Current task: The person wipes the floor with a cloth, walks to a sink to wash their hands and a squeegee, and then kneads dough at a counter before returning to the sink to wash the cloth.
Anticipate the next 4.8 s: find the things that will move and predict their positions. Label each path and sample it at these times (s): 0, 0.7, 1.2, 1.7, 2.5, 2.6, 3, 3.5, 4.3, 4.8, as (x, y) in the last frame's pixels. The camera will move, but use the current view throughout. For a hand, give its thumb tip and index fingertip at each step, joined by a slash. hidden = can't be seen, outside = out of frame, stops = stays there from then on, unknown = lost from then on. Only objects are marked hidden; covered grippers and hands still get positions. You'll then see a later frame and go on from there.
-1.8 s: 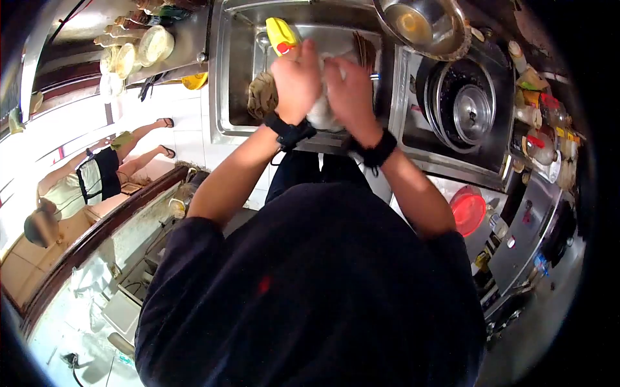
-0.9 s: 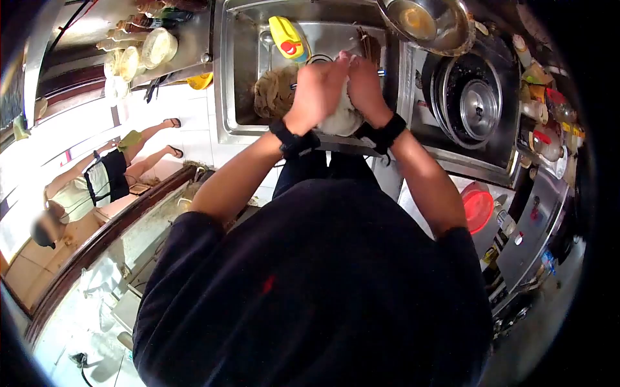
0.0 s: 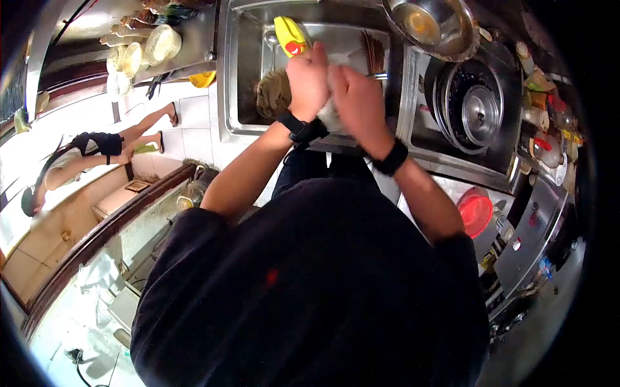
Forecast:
white cloth: (330, 108) (346, 83) (345, 95) (342, 102) (306, 80) (292, 76) (275, 92) (298, 82) (314, 69) (320, 80)
left hand: (329, 54)/(330, 77) (319, 56)/(334, 55) (338, 57)/(337, 66) (335, 56)/(335, 68) (280, 68)/(296, 57) (268, 65)/(294, 56) (266, 67)/(281, 66) (280, 64)/(292, 66) (303, 54)/(306, 60) (320, 64)/(313, 65)
right hand: (339, 67)/(342, 82) (355, 53)/(369, 41) (345, 55)/(347, 56) (340, 55)/(343, 63) (310, 57)/(319, 50) (298, 62)/(307, 54) (264, 90)/(263, 72) (298, 52)/(303, 54) (318, 49)/(315, 52) (326, 55)/(312, 57)

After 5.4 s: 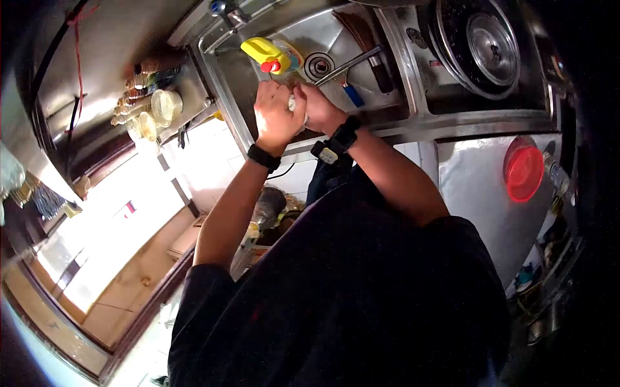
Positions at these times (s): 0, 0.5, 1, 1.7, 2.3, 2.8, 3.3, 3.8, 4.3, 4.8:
white cloth: (294, 104) (301, 112) (272, 113) (251, 94) (276, 42) (267, 43) (284, 39) (266, 40) (274, 33) (273, 45)
left hand: (298, 91)/(291, 94) (305, 86)/(298, 91) (252, 103)/(258, 108) (222, 94)/(233, 84) (239, 41)/(262, 40) (233, 48)/(247, 45) (246, 29)/(263, 30) (248, 60)/(264, 59) (255, 21)/(268, 14) (246, 31)/(253, 19)
right hand: (290, 91)/(280, 86) (291, 81)/(281, 81) (287, 93)/(290, 95) (222, 36)/(256, 24) (257, 29)/(272, 24) (272, 16)/(266, 17) (275, 18)/(283, 16) (282, 3)/(274, 12) (267, 11)/(264, 18) (268, 22)/(267, 19)

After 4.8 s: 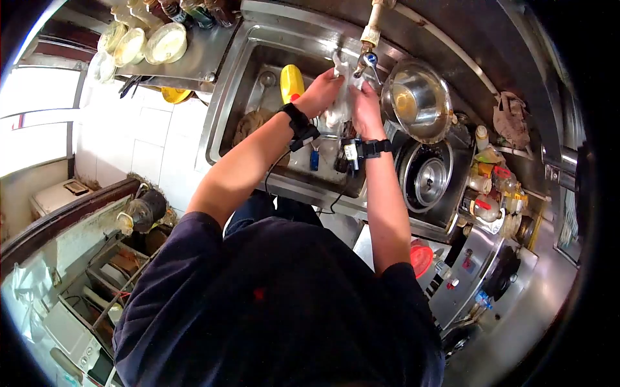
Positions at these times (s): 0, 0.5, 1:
left hand: (344, 77)/(351, 74) (340, 90)/(345, 83) (345, 88)/(345, 81)

